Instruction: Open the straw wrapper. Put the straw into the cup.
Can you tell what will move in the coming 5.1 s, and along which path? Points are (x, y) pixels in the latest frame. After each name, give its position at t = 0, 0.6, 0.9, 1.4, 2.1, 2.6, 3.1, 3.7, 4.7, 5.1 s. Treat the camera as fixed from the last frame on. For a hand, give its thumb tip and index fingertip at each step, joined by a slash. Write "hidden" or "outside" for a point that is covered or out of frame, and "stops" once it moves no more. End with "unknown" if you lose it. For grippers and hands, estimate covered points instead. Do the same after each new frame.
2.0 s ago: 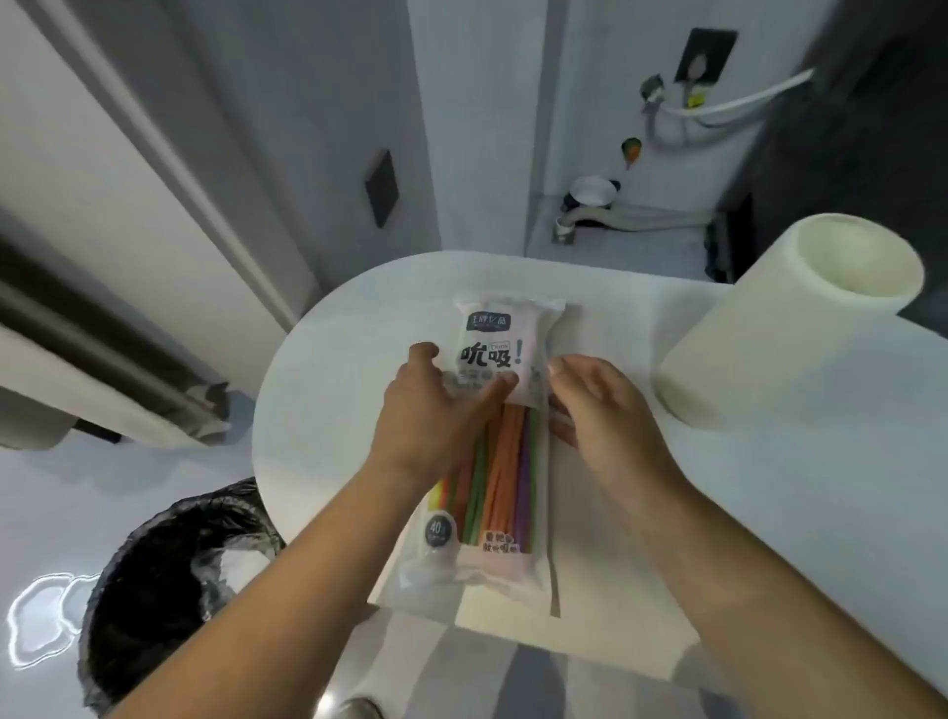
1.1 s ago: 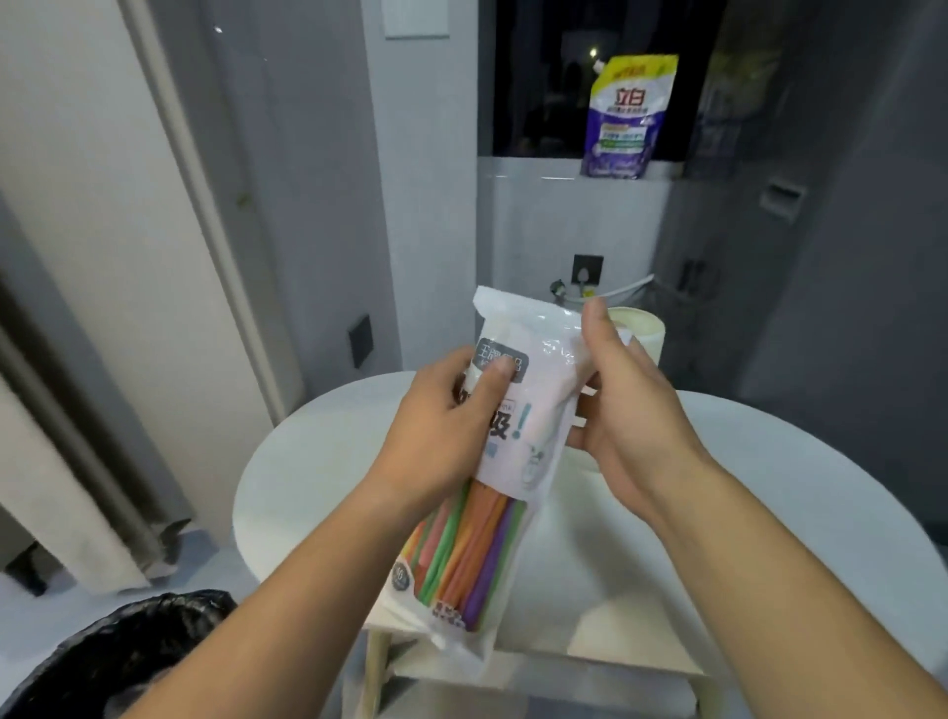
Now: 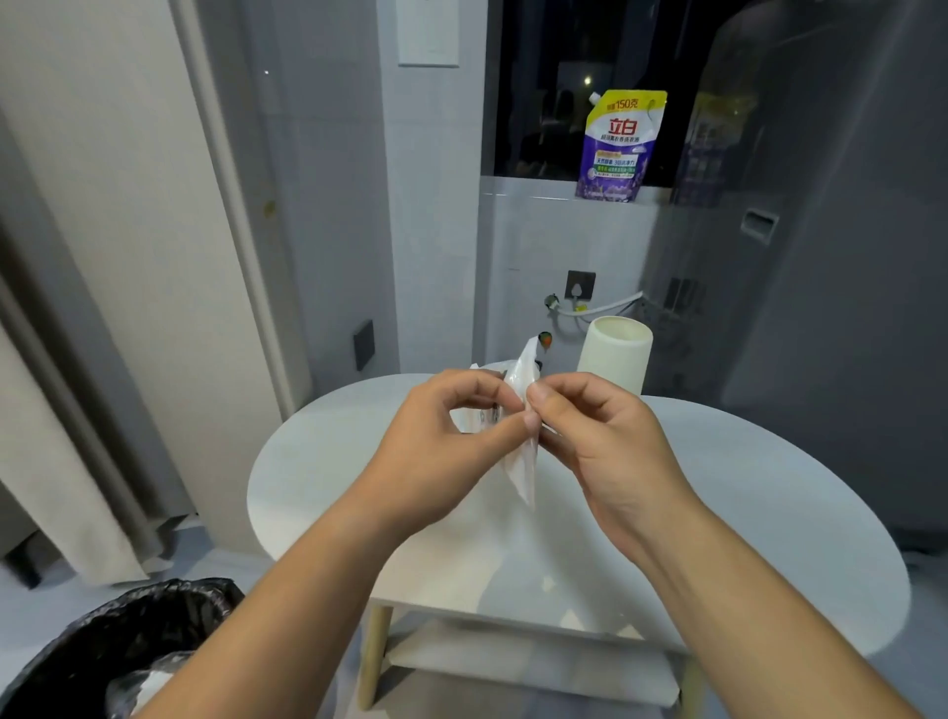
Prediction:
plastic straw package: (511, 418) (510, 425) (513, 425) (514, 413) (510, 399) (421, 399) (434, 306) (391, 404) (388, 411) (381, 411)
left hand: (531, 416)/(521, 419) (517, 421)/(521, 435) (515, 423)/(525, 437) (502, 407)/(511, 418) (472, 384)/(513, 453) (451, 355)/(491, 367) (529, 362)/(506, 338) (448, 375)/(433, 376) (446, 383)/(435, 382) (439, 381)/(429, 382)
right hand: (535, 392)/(527, 394) (537, 402)/(520, 407) (536, 405)/(520, 425) (529, 406)/(539, 415) (576, 404)/(588, 422) (545, 440)/(535, 441) (600, 430)/(543, 421) (579, 408)/(573, 442) (591, 406)/(591, 429) (601, 412)/(601, 425)

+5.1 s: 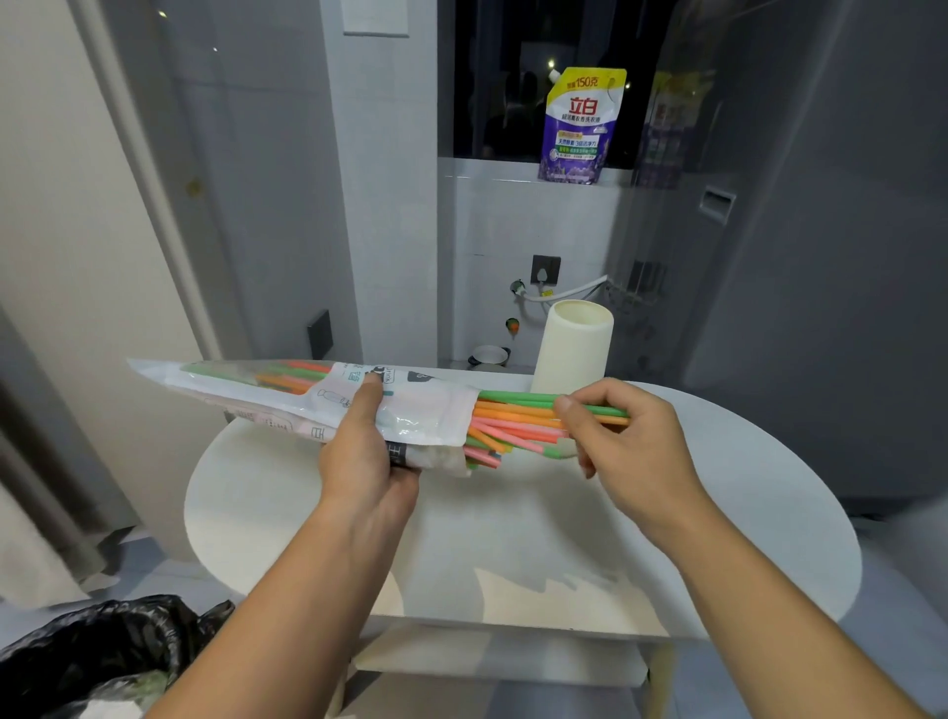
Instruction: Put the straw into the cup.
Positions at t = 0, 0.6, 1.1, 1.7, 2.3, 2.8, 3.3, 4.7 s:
plastic straw package: (326, 408) (327, 407) (329, 409) (302, 414) (289, 407) (315, 408) (364, 415) (363, 414)
bunch of green, orange and yellow straws: (511, 406) (514, 405) (518, 408) (527, 384) (610, 337) (709, 280) (723, 283) (608, 303)
left hand: (389, 373)/(380, 373) (390, 371)/(378, 371) (391, 373)/(383, 371) (366, 368)/(366, 367) (352, 365)/(355, 362) (373, 370)/(373, 369) (423, 380)/(422, 380) (419, 383)/(414, 382)
right hand: (560, 400)/(560, 414) (574, 391)/(574, 405) (577, 398)/(578, 409) (598, 376)/(597, 375) (699, 320)/(699, 320) (784, 264)/(792, 268) (791, 257)/(805, 260) (634, 250)/(634, 258)

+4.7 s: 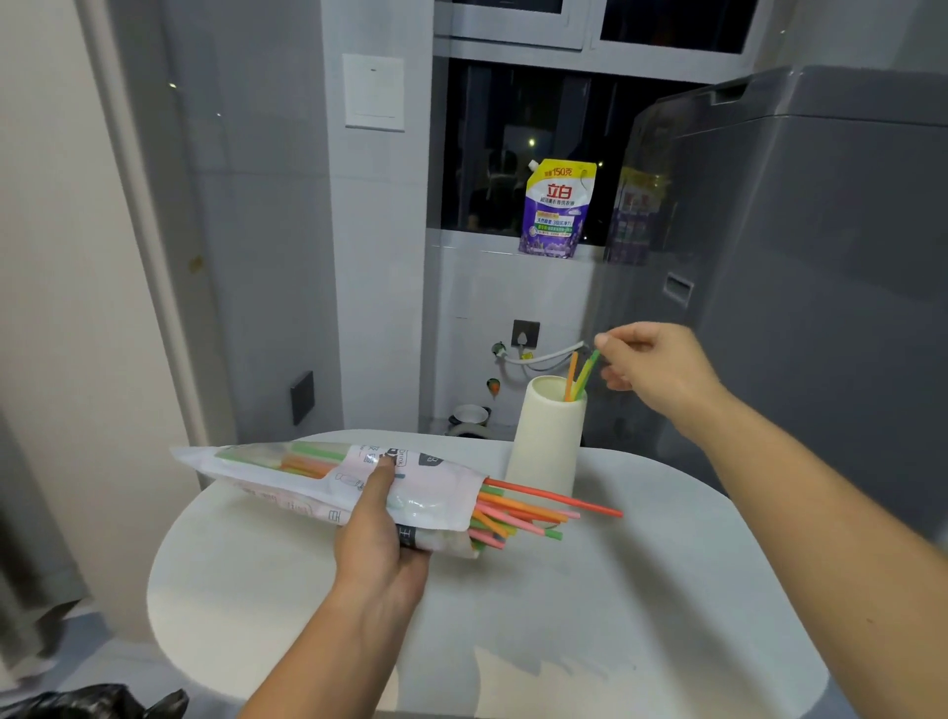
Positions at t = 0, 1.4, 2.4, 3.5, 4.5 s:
plastic straw package: (341, 489) (307, 482) (285, 486) (286, 495) (300, 498)
bunch of red, pink, orange and green straws: hidden (504, 481) (536, 468) (695, 358) (677, 293)
left hand: (398, 458)/(394, 455) (375, 443)/(365, 441) (359, 450)/(347, 447) (353, 460)/(345, 459) (364, 462)/(353, 458)
right hand: (600, 339)/(600, 345) (552, 448)/(507, 438) (579, 435)/(536, 441) (733, 316)/(693, 325) (703, 236)/(667, 253)

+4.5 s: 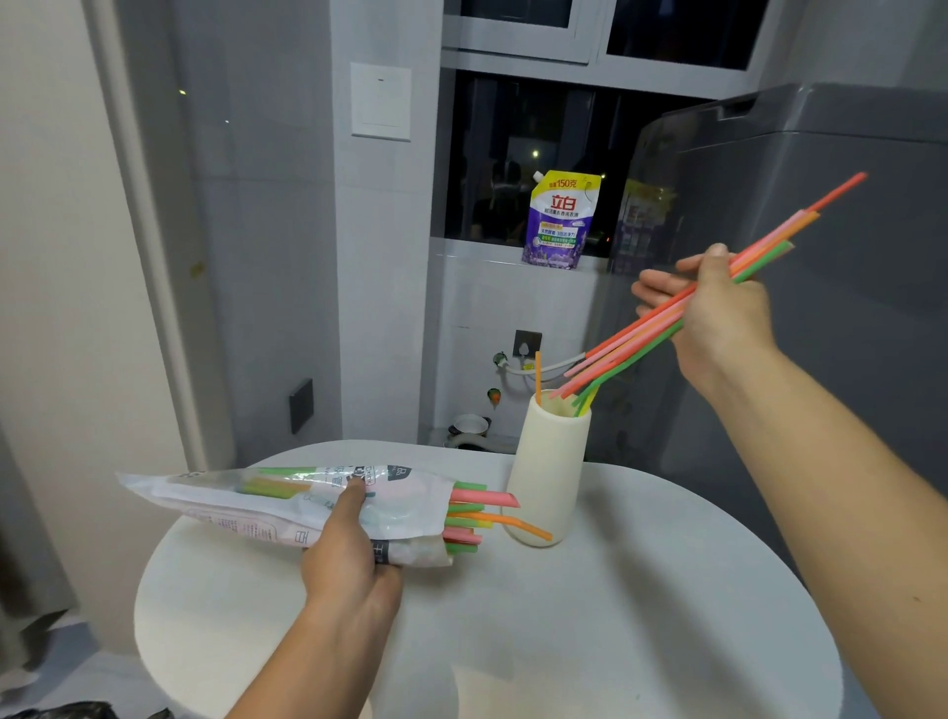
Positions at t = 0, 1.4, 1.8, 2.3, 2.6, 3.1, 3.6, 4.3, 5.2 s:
plastic straw package: (299, 508) (314, 508) (318, 505) (310, 503) (318, 497) (314, 492) (299, 494) (320, 503) (322, 509)
bunch of red, pink, orange and green straws: (689, 307) (585, 360) (570, 385) stops
bunch of orange, pink and green straws: hidden hidden hidden hidden (488, 511) (493, 510) (501, 492) (526, 505) (564, 487)
left hand: (366, 472)/(355, 468) (372, 477)/(362, 471) (377, 473)/(367, 464) (372, 467)/(362, 460) (384, 466)/(379, 460) (379, 462)/(367, 457) (370, 459)/(358, 454) (388, 469)/(381, 461) (388, 474)/(382, 469)
right hand: (717, 250)/(679, 266) (575, 309)/(557, 322) (549, 343)/(581, 332) (592, 353)/(580, 385) (490, 471)/(491, 496) (488, 495)/(492, 493) (547, 467)/(529, 468) (559, 473)/(508, 464) (583, 450)/(555, 468)

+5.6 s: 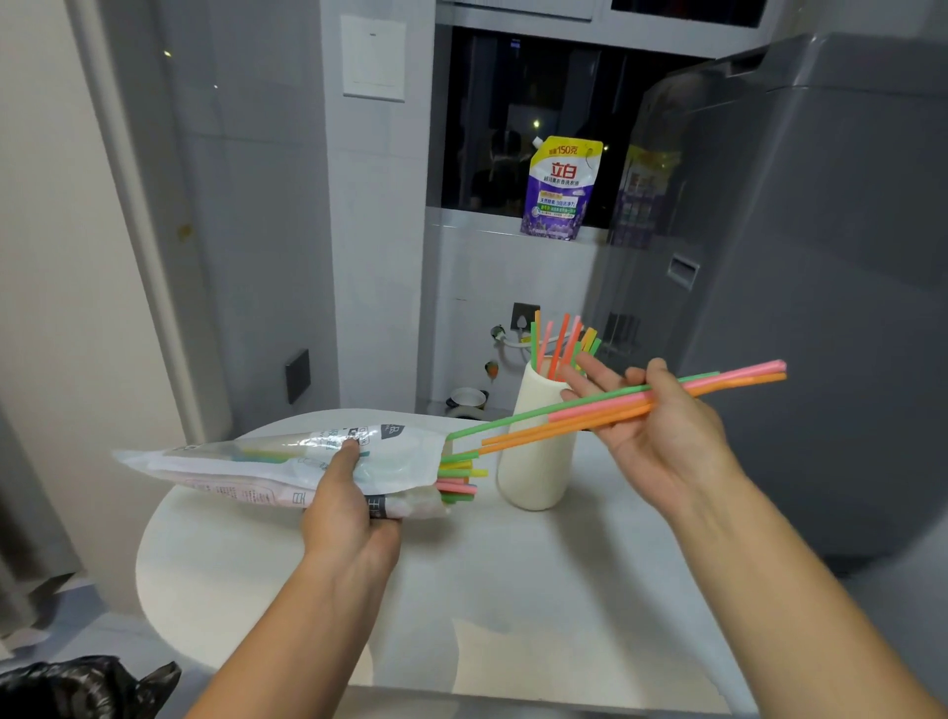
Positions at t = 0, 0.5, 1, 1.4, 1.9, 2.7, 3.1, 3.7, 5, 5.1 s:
plastic straw package: (296, 470) (321, 477) (323, 477) (323, 479) (329, 479) (329, 479) (328, 479) (329, 472) (307, 462) (308, 463)
bunch of orange, pink and green straws: (622, 406) (692, 329) (715, 260) (664, 272) (629, 265) (598, 299) (565, 348) (549, 350) stops
left hand: (364, 435)/(357, 435) (382, 440)/(379, 441) (384, 442)/(377, 436) (384, 447)/(375, 442) (385, 445)/(378, 439) (386, 447)/(379, 442) (386, 449)/(379, 444) (387, 443)/(380, 438) (374, 431)/(356, 428) (375, 432)/(357, 429)
right hand: (649, 358)/(627, 375) (722, 289)/(695, 301) (725, 217)/(686, 244) (659, 233)/(628, 264) (622, 228)/(601, 258) (584, 259)/(564, 299) (549, 305)/(552, 316) (585, 275)/(580, 287) (509, 441)/(510, 479) (504, 446)/(505, 477)

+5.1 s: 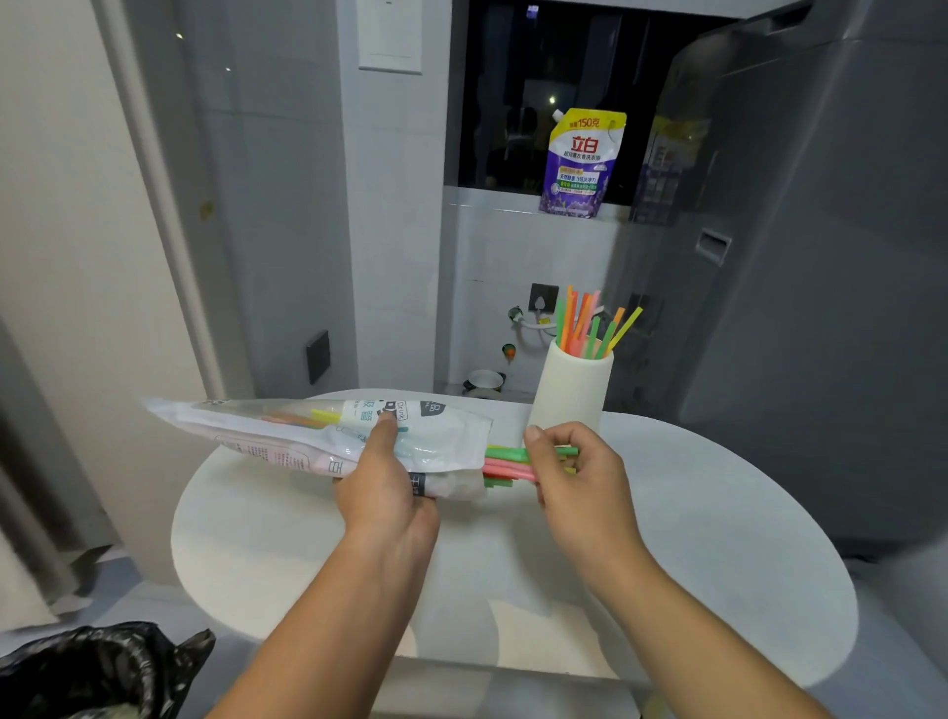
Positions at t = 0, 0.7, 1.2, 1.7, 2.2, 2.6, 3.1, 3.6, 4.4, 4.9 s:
plastic straw package: (333, 440) (312, 438) (326, 442) (349, 449) (307, 446) (301, 447) (316, 447) (319, 448) (323, 450) (330, 448)
bunch of yellow, green, blue and pink straws: (511, 463) (504, 445) (509, 455) (542, 433) (592, 408) (674, 352) (737, 238) (735, 213) (712, 245) (676, 257)
left hand: (399, 410)/(381, 408) (386, 404)/(369, 402) (395, 409)/(377, 410) (412, 417)/(400, 417) (375, 415)/(370, 414) (371, 412)/(368, 412) (378, 415)/(375, 415) (383, 414)/(381, 414) (382, 417)/(379, 418) (389, 418)/(385, 416)
right hand: (530, 424)/(531, 456) (550, 412)/(562, 447) (531, 423)/(507, 425) (576, 407)/(537, 401) (647, 369)/(602, 373) (719, 304)/(673, 314) (781, 178)/(732, 201) (780, 143)/(726, 172) (751, 182)/(709, 203) (688, 204)/(655, 226)

